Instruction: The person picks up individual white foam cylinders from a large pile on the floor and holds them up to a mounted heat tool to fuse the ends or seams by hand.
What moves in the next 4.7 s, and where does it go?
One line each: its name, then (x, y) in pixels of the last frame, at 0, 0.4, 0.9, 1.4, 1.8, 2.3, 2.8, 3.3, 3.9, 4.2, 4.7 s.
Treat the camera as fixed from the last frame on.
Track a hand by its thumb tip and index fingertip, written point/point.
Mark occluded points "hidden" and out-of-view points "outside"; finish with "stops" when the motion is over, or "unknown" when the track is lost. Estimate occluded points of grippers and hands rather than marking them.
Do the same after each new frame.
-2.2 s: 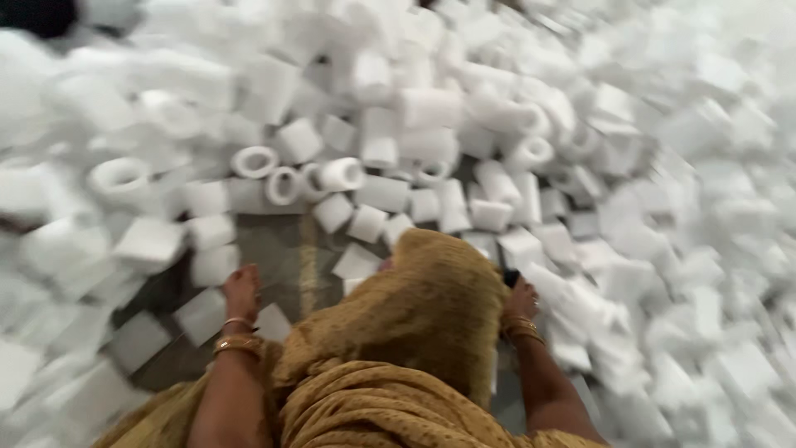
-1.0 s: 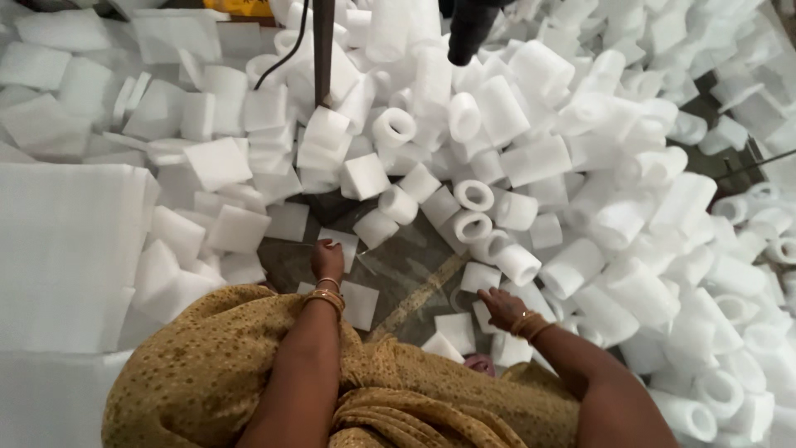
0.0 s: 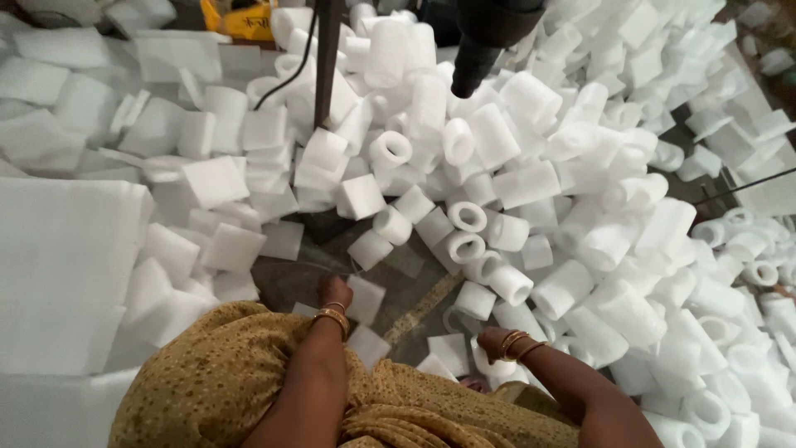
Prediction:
white foam tube: (495, 362) (472, 305) (484, 303) (498, 318) (496, 296) (461, 258) (440, 235) (426, 184) (422, 155) (418, 160) (422, 234)
white foam square: (363, 300) (381, 305) (431, 320) (419, 324) (438, 303) (418, 244) (402, 241) (391, 197) (376, 174) (373, 178) (380, 234)
left hand: (352, 292)/(337, 277) (380, 315)/(365, 284) (408, 332)/(403, 301) (415, 330)/(415, 296) (436, 303)/(437, 287) (417, 238)/(429, 222) (404, 210)/(424, 216) (366, 157)/(417, 171) (348, 138)/(406, 145) (346, 138)/(403, 140) (359, 189)/(396, 175)
right hand: (486, 363)/(483, 350) (467, 314)/(473, 302) (482, 305)/(491, 283) (496, 325)/(511, 299) (491, 310)/(509, 278) (454, 289)/(477, 222) (426, 275)/(467, 187) (410, 198)/(453, 132) (405, 166)/(455, 102) (404, 173)/(452, 114) (416, 272)/(455, 194)

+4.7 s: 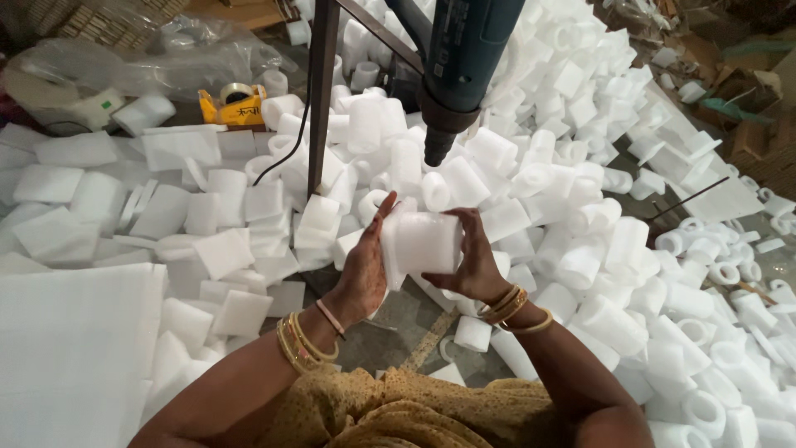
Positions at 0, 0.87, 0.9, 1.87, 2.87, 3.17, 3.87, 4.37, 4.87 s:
white foam tube: (427, 243) (429, 287) (426, 286) hidden hidden hidden hidden hidden hidden
white foam square: (392, 249) (390, 287) (387, 287) hidden hidden hidden hidden hidden hidden
white foam tube: (378, 261) (378, 261) (378, 261) (378, 261) (408, 284) (411, 266) (406, 280) (404, 214) (409, 188)
white foam square: (224, 253) (224, 253) (224, 253) (224, 253) (257, 269) (338, 266) (373, 284) (370, 229) (378, 206)
left hand: (373, 214)/(399, 201) (396, 260)/(406, 210) (397, 261)/(408, 210) (221, 249)/(198, 236) (266, 278)/(260, 268) (325, 278)/(332, 247) (373, 231)/(391, 233) (357, 182)/(393, 186) (345, 156)/(405, 159)
right hand: (424, 279)/(447, 211) (438, 286)/(441, 252) (437, 285)/(440, 252) (562, 176)/(551, 184) (399, 302)/(414, 295) (399, 280)/(421, 259) (393, 281)/(431, 214) (395, 211)/(418, 167) (410, 183)/(434, 134)

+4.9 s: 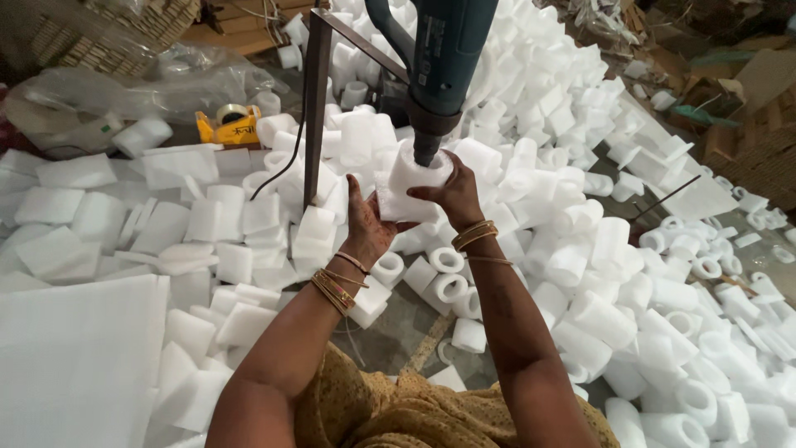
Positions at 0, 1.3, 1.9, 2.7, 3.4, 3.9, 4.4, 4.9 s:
white foam tube: (417, 183) (407, 275) (387, 285) hidden hidden hidden hidden hidden
white foam square: (388, 205) (380, 279) (355, 279) hidden hidden hidden hidden hidden
white foam tube: (366, 312) (366, 312) (366, 312) (366, 312) (364, 309) (363, 307) (377, 258) (399, 259)
white foam square: hidden hidden hidden (252, 327) (266, 327) (294, 297) (349, 266) (368, 278)
white foam square: (369, 295) (369, 295) (369, 295) (369, 295) (344, 298) (321, 342) stops
left hand: (350, 174)/(402, 174) (366, 253)/(384, 222) (356, 245)/(369, 217) (251, 318)/(229, 300) (267, 326)/(256, 312) (288, 287)/(291, 288) (347, 234)/(364, 240) (365, 241)/(383, 246)
right hand: (409, 194)/(427, 151) (391, 298)/(415, 245) (399, 270)/(391, 253) (485, 211)/(478, 204) (348, 317)/(366, 305) (365, 309)/(368, 284) (377, 275)/(381, 221) (393, 287)/(414, 218)

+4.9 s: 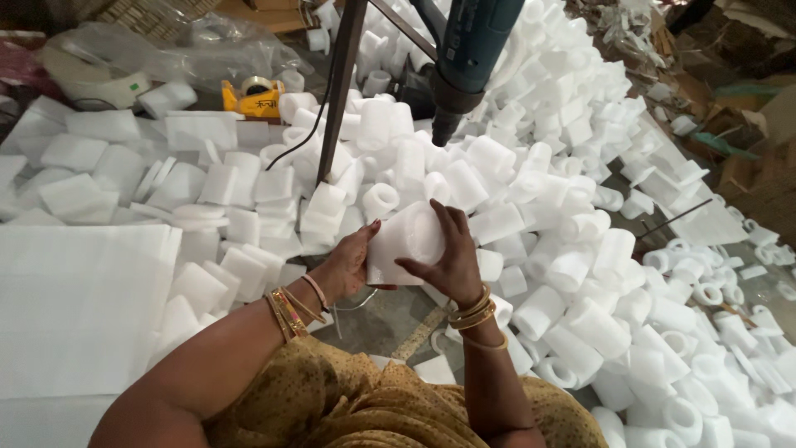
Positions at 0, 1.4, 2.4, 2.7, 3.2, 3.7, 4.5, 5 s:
white foam tube: (408, 243) (424, 179) (417, 243) (440, 282) (432, 283) (395, 268) hidden hidden
white foam square: (374, 258) (388, 198) (380, 242) (408, 268) (399, 281) (362, 257) hidden hidden
white foam square: (320, 320) (320, 320) (320, 320) (320, 320) (320, 320) (320, 320) (316, 317) (314, 339)
white foam tube: (388, 255) (388, 255) (388, 255) (388, 255) (388, 255) (388, 255) (388, 255) (385, 273)
left hand: (376, 220)/(393, 229) (365, 159)/(405, 166) (363, 201)/(397, 196) (393, 266)/(430, 234) (400, 258)/(427, 226) (381, 215)/(400, 223) (320, 324)/(320, 295) (311, 342)/(322, 319)
right hand: (400, 268)/(429, 202) (418, 190)/(443, 144) (416, 276)/(442, 215) (432, 309)/(463, 253) (455, 258)/(439, 259) (417, 281)/(408, 245) (449, 227)/(456, 209) (380, 288)/(387, 274)

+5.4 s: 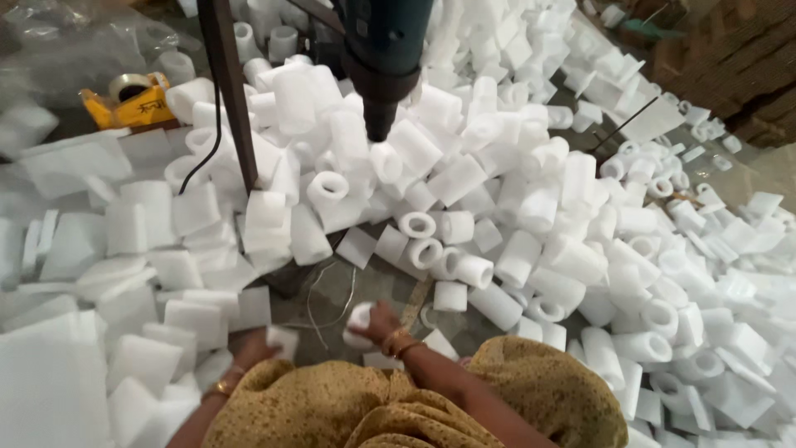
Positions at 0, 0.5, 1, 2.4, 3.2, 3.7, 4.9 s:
white foam square: (281, 342) (306, 289) (344, 283) (328, 284) (422, 419) (412, 407) hidden
white foam tube: (361, 324) (359, 257) (375, 227) (373, 222) (448, 357) (431, 344) hidden
left hand: (282, 344)/(274, 330) (308, 243)/(323, 226) (326, 211)/(351, 211) (313, 187)/(336, 179) (406, 359)/(397, 260) (397, 313)/(393, 230) (184, 325)/(155, 305)
right hand: (345, 329)/(367, 314) (355, 293)/(382, 216) (363, 263)/(391, 184) (362, 251)/(394, 177) (463, 368)/(439, 282) (456, 297)/(415, 278) (535, 149)/(522, 136)

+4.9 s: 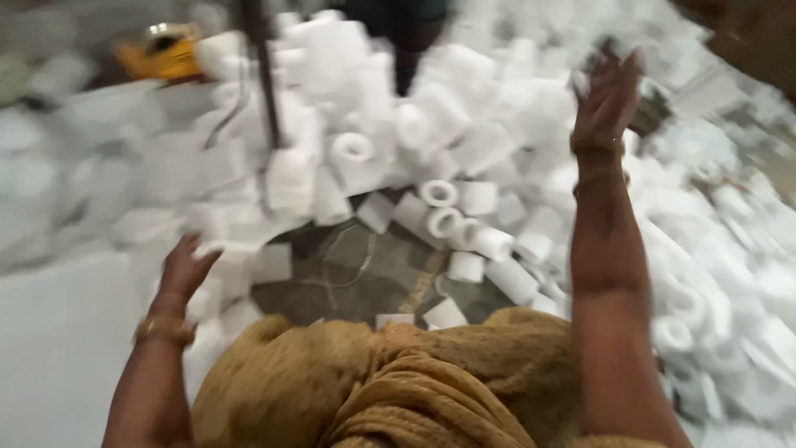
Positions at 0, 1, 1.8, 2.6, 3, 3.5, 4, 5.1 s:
white foam tube: (494, 244) hidden (399, 317) (399, 212) (405, 209) (413, 187) (416, 136) (417, 172)
white foam square: hidden (287, 247) (393, 264) (360, 212) (364, 213) (375, 205) (377, 155) (370, 169)
left hand: (224, 250)/(200, 229) (299, 242)/(258, 217) (414, 230)/(404, 206) (361, 166)/(390, 169) (361, 160)/(401, 161) (349, 150)/(397, 157) (338, 109)/(406, 111) (339, 131)/(396, 124)
right hand: (585, 108)/(573, 92) (480, 258)/(493, 225) (409, 327)/(394, 300) (396, 215)/(410, 145) (405, 252)/(420, 149) (399, 205)/(432, 142) (409, 137)/(426, 81) (415, 199)/(448, 123)

